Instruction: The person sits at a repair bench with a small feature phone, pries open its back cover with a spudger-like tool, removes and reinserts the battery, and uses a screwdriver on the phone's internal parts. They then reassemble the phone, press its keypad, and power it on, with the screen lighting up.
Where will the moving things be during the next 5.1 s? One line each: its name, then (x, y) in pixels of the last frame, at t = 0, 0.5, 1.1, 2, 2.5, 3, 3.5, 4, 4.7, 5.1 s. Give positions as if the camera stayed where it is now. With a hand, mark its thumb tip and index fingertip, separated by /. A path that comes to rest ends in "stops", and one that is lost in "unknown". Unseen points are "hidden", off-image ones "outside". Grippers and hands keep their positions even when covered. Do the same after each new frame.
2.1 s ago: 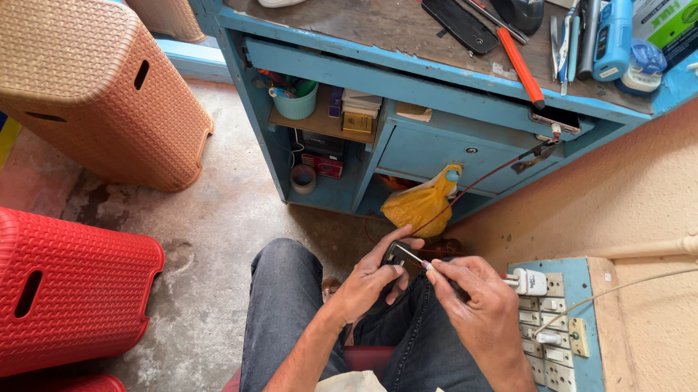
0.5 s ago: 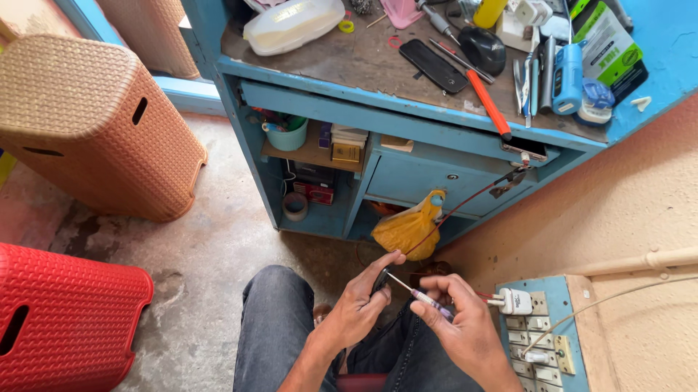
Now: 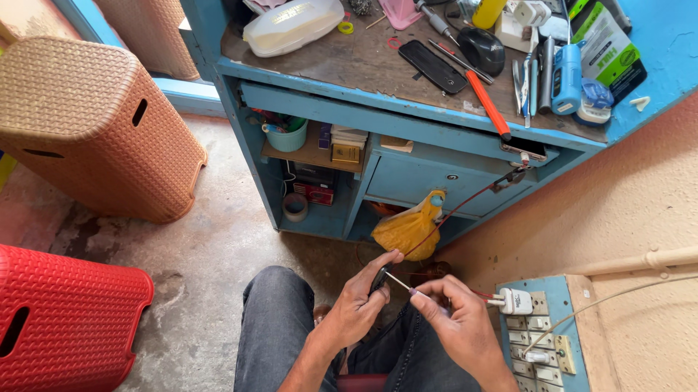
black feature phone: (378, 282) (378, 282) (374, 280) (352, 257) (355, 258) (356, 259) (351, 270) (382, 300) (384, 303) (376, 307)
small purple-handled screwdriver: (422, 296) (420, 295) (418, 294) (459, 75) (439, 63) (460, 56) (492, 91) (436, 276) (442, 275) (430, 276)
black phone back cover: (432, 66) (432, 66) (432, 66) (427, 51) (407, 46) (418, 57) stops
left hand: (383, 292)/(395, 251) (383, 291)/(396, 251) (378, 289)/(390, 248) (355, 260)/(358, 225) (356, 261)/(361, 229) (357, 260)/(365, 230) (352, 257)/(365, 226) (380, 290)/(401, 252) (389, 303)/(404, 258) (374, 300)/(397, 255)
right hand: (419, 298)/(419, 291) (420, 295)/(417, 293) (413, 298)/(411, 292) (453, 79)/(453, 75) (434, 69)/(436, 64) (447, 71)/(450, 64) (472, 99)/(484, 115) (410, 272)/(409, 275) (414, 278)/(413, 281) (409, 283)/(400, 275)

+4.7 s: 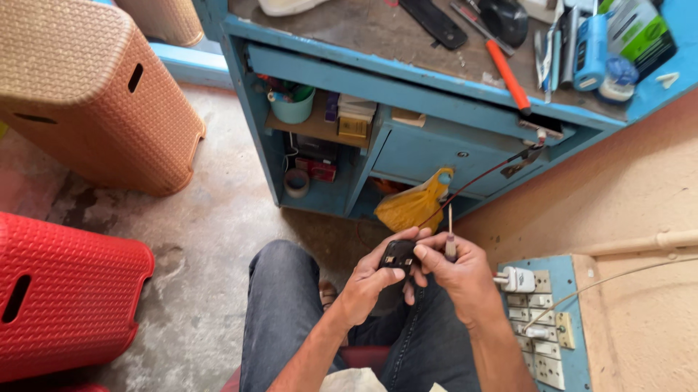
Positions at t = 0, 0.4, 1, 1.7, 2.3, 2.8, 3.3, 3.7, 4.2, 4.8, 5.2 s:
black feature phone: (394, 272) (386, 275) (379, 264) (381, 258) (385, 258) (388, 259) (394, 259) (394, 257) stops
small purple-handled screwdriver: (450, 246) (440, 247) (437, 262) (438, 262) (431, 266) (429, 266) (432, 268) (428, 267) stops
left hand: (398, 272)/(414, 229) (384, 268)/(407, 226) (385, 261)/(394, 217) (387, 270)/(398, 221) (389, 274)/(405, 229) (385, 279)/(408, 233) (391, 278)/(413, 235) (392, 275)/(414, 234) (393, 272)/(414, 233) (392, 271)/(412, 225) (389, 273)/(411, 225)
right hand: (423, 249)/(421, 252) (419, 253)/(410, 246) (436, 268)/(440, 252) (436, 266)/(438, 249) (436, 264)/(438, 263) (430, 260)/(432, 260) stops

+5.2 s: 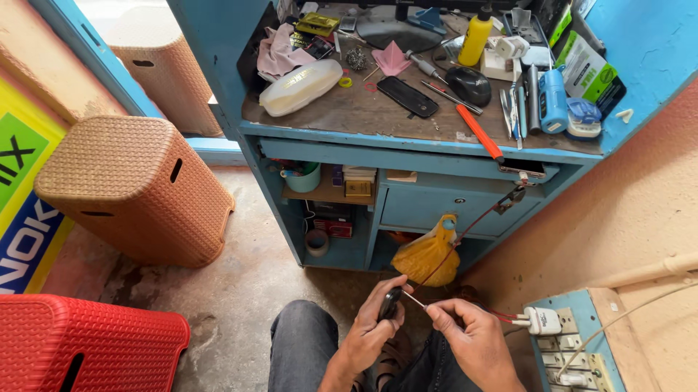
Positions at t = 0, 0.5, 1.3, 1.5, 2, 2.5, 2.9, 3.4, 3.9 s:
black feature phone: (388, 306) (389, 305) (390, 303) (392, 303) (390, 279) (384, 255) stops
small purple-handled screwdriver: (433, 311) (433, 311) (439, 313) (442, 311) (460, 262) (455, 116) (446, 105) stops
left hand: (390, 327)/(405, 276) (391, 326)/(405, 276) (392, 319)/(405, 272) (395, 316)/(404, 272) (395, 286)/(397, 245) (387, 252)/(390, 221) (382, 250)/(386, 220) (382, 253)/(387, 222) (380, 256)/(386, 223)
right hand: (432, 314)/(432, 309) (430, 314)/(431, 310) (431, 316)/(436, 310) (437, 315)/(442, 308) (467, 270)/(458, 261) (444, 122)/(447, 115) (440, 114)/(435, 107) stops

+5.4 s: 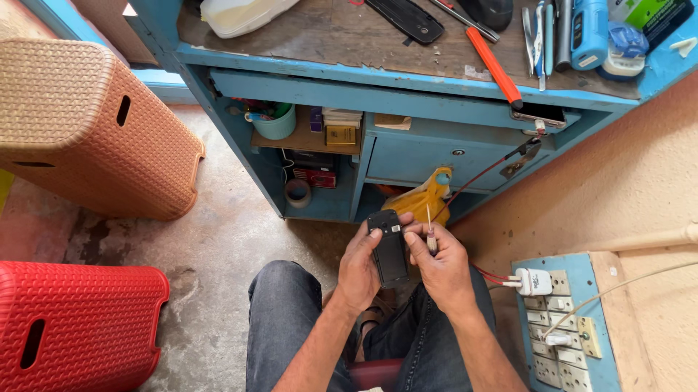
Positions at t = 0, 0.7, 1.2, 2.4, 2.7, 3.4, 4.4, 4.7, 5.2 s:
black feature phone: (388, 247) (386, 247) (390, 253) (382, 265) (384, 266) (383, 266) (385, 287) (382, 279) (381, 278)
small purple-handled screwdriver: (431, 240) (436, 241) (436, 246) (432, 276) (429, 275) (432, 288) (436, 308) (433, 300) (432, 299)
left hand: (377, 229)/(395, 214) (375, 236)/(395, 217) (374, 238)/(392, 211) (370, 249)/(387, 223) (372, 250)/(388, 224) (381, 263)/(391, 231) (384, 275)/(400, 246) (380, 275)/(393, 243) (380, 271)/(391, 240)
right hand: (408, 237)/(406, 236) (405, 239)/(404, 235) (407, 243)/(407, 238) (434, 283)/(439, 273) (433, 283)/(437, 274) (426, 295)/(436, 282) (433, 304)/(443, 301) (424, 300)/(436, 298) (422, 304)/(436, 294)

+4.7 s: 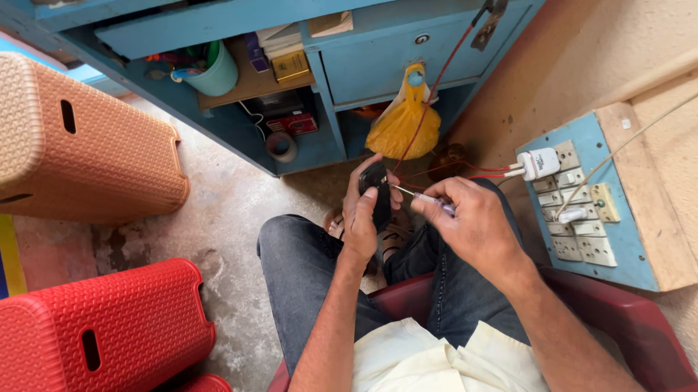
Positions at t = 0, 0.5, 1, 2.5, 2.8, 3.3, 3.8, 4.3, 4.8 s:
black feature phone: (375, 194) (374, 193) (376, 192) (372, 187) (370, 184) (370, 177) (358, 165) (365, 165) (366, 165)
small purple-handled screwdriver: (428, 199) (426, 198) (430, 196) (424, 190) (424, 190) (420, 182) (405, 108) outside outside
left hand: (371, 191)/(378, 157) (369, 187)/(375, 153) (362, 180)/(380, 161) (377, 202)/(374, 161) (376, 198)/(371, 157) (375, 190)/(373, 153) (364, 171)/(360, 142) (366, 169)/(371, 148) (367, 170)/(371, 150)
right hand: (419, 202)/(431, 196) (417, 205)/(429, 192) (426, 207)/(436, 188) (421, 193)/(426, 182) (418, 192)/(424, 183) (414, 185)/(420, 177) (410, 109)/(409, 91) outside outside

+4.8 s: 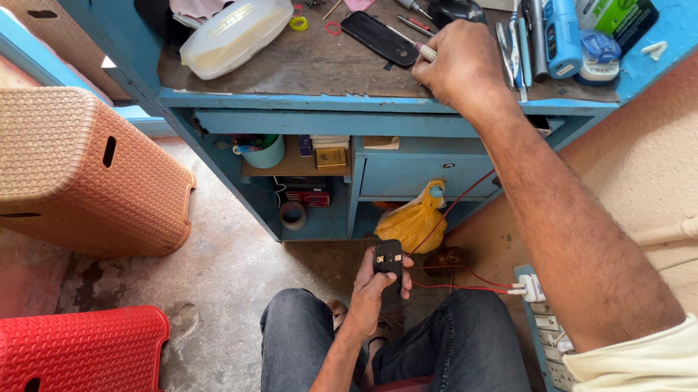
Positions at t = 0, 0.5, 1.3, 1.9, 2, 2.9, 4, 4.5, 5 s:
black feature phone: (388, 270) (393, 280) (437, 296) (438, 298) (439, 299) (436, 297) (433, 300) (415, 305) (417, 305)
small purple-handled screwdriver: (425, 51) (498, 70) (456, 312) (458, 315) (460, 314) (456, 315) (459, 305) (455, 326) (452, 322)
left hand: (389, 275)/(396, 256) (397, 283)/(411, 247) (450, 328)/(437, 260) (440, 334)/(438, 263) (439, 335)/(439, 264) (441, 334)/(433, 263) (434, 334)/(439, 267) (417, 326)/(425, 257) (419, 328)/(428, 257)
right hand: (415, 60)/(424, 61) (487, 85)/(498, 112) (437, 307)/(442, 300) (437, 313)/(440, 300) (438, 313)/(441, 301) (435, 309)/(441, 302) (437, 309)/(440, 296) (455, 334)/(458, 316) (452, 330)/(453, 313)

